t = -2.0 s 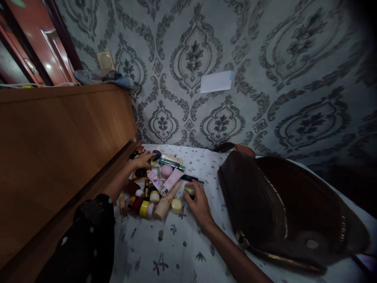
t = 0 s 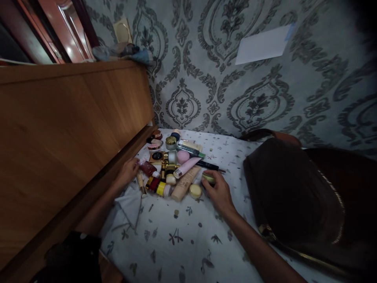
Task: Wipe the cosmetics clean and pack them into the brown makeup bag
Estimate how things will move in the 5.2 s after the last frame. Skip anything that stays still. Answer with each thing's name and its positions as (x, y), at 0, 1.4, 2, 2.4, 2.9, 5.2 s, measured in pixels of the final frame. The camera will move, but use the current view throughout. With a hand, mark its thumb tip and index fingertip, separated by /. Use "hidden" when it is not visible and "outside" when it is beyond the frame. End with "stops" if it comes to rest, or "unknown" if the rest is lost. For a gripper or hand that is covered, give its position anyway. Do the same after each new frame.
pink tube with silver cap: (186, 167) (186, 167) (195, 171) stops
large beige tube: (184, 184) (184, 184) (185, 196) (185, 207) (188, 199) (188, 199)
small lilac tube: (142, 160) hidden (133, 167) stops
left hand: (139, 163)/(140, 163) (174, 158)/(179, 152) (191, 188)/(196, 173) (191, 197)/(194, 180) unknown
right hand: (203, 178)/(203, 173) (200, 179)/(201, 170) (214, 173)/(216, 166) (201, 178)/(206, 168) (199, 180)/(201, 172) (199, 179)/(200, 179)

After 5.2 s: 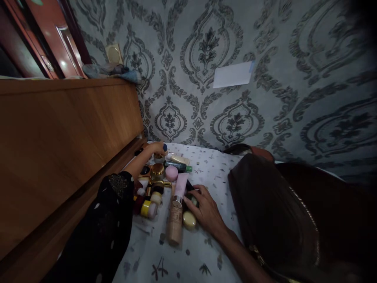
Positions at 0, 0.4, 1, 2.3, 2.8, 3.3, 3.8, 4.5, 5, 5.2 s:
white wipe: (141, 232) (141, 232) (141, 232) (114, 225) (129, 215) (147, 219) (150, 224) (150, 224) stops
pink tube with silver cap: (180, 188) (180, 188) (180, 188) (180, 188) (180, 188) (182, 188) (184, 187) (189, 183) (200, 179) (197, 177)
left hand: (167, 151)/(165, 148) (163, 153)/(162, 149) (135, 226)/(142, 208) (120, 215)/(128, 205) (134, 220)/(137, 203) (149, 218)/(147, 208) (144, 223)/(152, 214) (141, 225)/(153, 210) stops
right hand: (185, 196)/(186, 196) (188, 192)/(193, 193) (182, 200)/(183, 190) (182, 201)/(181, 191) (182, 201)/(181, 191) (182, 201)/(181, 191) (183, 201)/(182, 191) (204, 189)/(201, 182) (204, 185)/(205, 179) (200, 187)/(201, 181)

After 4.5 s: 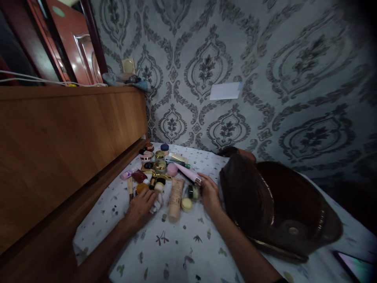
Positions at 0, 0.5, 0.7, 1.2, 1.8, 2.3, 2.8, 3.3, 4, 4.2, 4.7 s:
red jar with rose-gold lid: (149, 147) (149, 147) (149, 147) (149, 147) (149, 147) (149, 147) (148, 148) (148, 149) (154, 168) (163, 181) (196, 195)
white wipe: (156, 204) (157, 204) (157, 202) (132, 188) (129, 170) (132, 167) (135, 170) (136, 171) (133, 170) (133, 173) (136, 174)
pink tube with silver cap: (188, 174) (197, 172) (195, 171) stops
left hand: (148, 208)/(158, 196) (148, 207)/(158, 197) (149, 208)/(159, 196) (141, 182)/(141, 181) (136, 166)/(135, 168) (137, 167)/(137, 168) (139, 168)/(139, 168) (139, 169)/(140, 169) (137, 167)/(138, 166) (133, 167)/(137, 165) (133, 166)/(135, 166)
right hand: (201, 178)/(198, 174) (200, 177)/(201, 174) (197, 179)/(198, 176) (196, 181)/(196, 177) (191, 165)/(189, 161) (155, 150)/(154, 149) unknown

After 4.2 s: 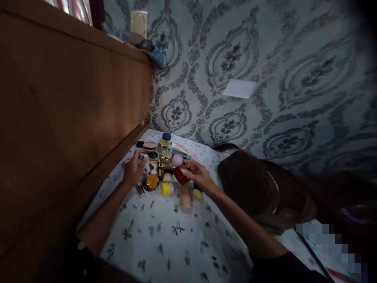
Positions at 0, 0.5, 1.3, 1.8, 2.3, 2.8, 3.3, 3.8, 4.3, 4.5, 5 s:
red jar with rose-gold lid: (181, 175) (215, 189) (206, 193) (205, 191) (205, 194) (205, 194) (204, 193) (207, 195) (215, 205) (218, 210) (215, 203)
white wipe: (145, 164) (150, 165) (179, 182) (182, 193) (180, 196) (181, 194) (180, 192) (191, 190) (220, 202) (218, 199) (207, 195)
large beige tube: (186, 197) (186, 197) (183, 189) stops
left hand: (145, 157)/(146, 154) (147, 156)/(148, 156) (182, 175)/(181, 176) (184, 188)/(180, 190) (183, 187)/(179, 189) (182, 186)/(179, 189) (181, 186)/(178, 188) (190, 179)/(188, 182) (218, 191)/(221, 189) (214, 189)/(219, 189) (203, 187)/(210, 188)
right hand: (182, 169)/(182, 162) (215, 186)/(215, 180) (200, 195)/(200, 187) (202, 191)/(201, 184) (187, 151)/(184, 154) (171, 143)/(171, 142) (204, 179)/(201, 179) (205, 195)/(206, 185) (223, 198)/(217, 188) (225, 200)/(218, 187) (215, 209)/(212, 191)

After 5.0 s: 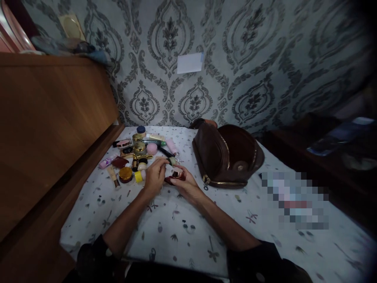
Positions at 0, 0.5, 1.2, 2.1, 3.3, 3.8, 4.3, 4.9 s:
red jar with rose-gold lid: (176, 175) (183, 176) (184, 175) (184, 180) (182, 182) (178, 182) (174, 182) (184, 176)
white wipe: (168, 171) (171, 174) (173, 169) (177, 180) (175, 180) (171, 173) (169, 171) (176, 173)
left hand: (164, 165)/(170, 164) (177, 171)/(177, 167) (173, 168)/(174, 175) (178, 179)/(188, 171) (181, 181)/(186, 174) (175, 169)/(180, 167) (172, 164)/(177, 170) (181, 173)/(180, 160)
right hand: (171, 180)/(174, 166) (177, 181)/(180, 174) (191, 171)/(180, 169) (177, 187)/(178, 172) (178, 182)/(177, 178) (171, 192)/(177, 173) (173, 193)/(175, 174) (178, 183)/(183, 170)

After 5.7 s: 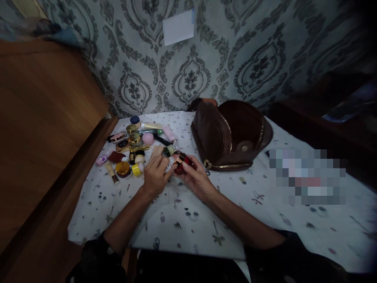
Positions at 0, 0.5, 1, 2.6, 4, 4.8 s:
red jar with rose-gold lid: (181, 163) (177, 169) (180, 162) (176, 165) (178, 172) (187, 162)
white wipe: (170, 167) (170, 171) (167, 166) hidden (169, 164) (175, 161)
left hand: (175, 164)/(172, 164) (169, 158)/(176, 161) (168, 156)/(174, 165) unknown
right hand: (183, 163)/(183, 158) (175, 175)/(175, 166) (184, 163)/(184, 157) (183, 160)/(180, 160) (170, 181)/(176, 168) (191, 152)/(186, 154)

